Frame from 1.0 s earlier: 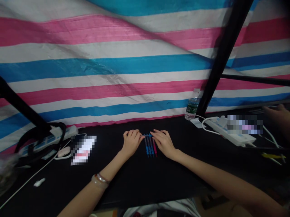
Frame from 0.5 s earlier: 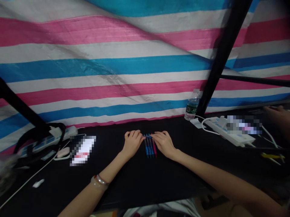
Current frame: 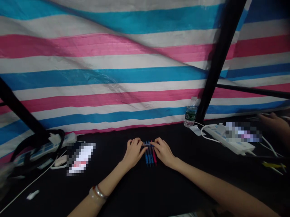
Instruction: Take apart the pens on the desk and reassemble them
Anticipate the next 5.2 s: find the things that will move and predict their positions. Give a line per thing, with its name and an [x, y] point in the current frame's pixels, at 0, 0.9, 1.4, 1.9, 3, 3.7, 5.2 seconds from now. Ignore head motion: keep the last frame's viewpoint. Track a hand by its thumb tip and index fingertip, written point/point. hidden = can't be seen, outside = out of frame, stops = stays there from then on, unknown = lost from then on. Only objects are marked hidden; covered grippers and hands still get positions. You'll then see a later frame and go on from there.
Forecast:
blue pen grip section with refill: [150, 145] [149, 146] [150, 148] [151, 148] [154, 140] [157, 138] [154, 139]
translucent blue pen barrel: [145, 145] hidden hidden hidden [143, 146] [137, 142] [141, 142]
left hand: [145, 147]/[144, 146] [144, 149]/[145, 150] [148, 151]/[147, 151] [148, 150]/[148, 148] [146, 146]/[145, 148] [139, 139]/[140, 143] [141, 142]/[143, 142]
right hand: [156, 146]/[149, 143] [153, 150]/[146, 147] [155, 149]/[150, 149] [152, 150]/[148, 145] [156, 144]/[151, 138] [157, 137]/[158, 143] [159, 138]/[158, 137]

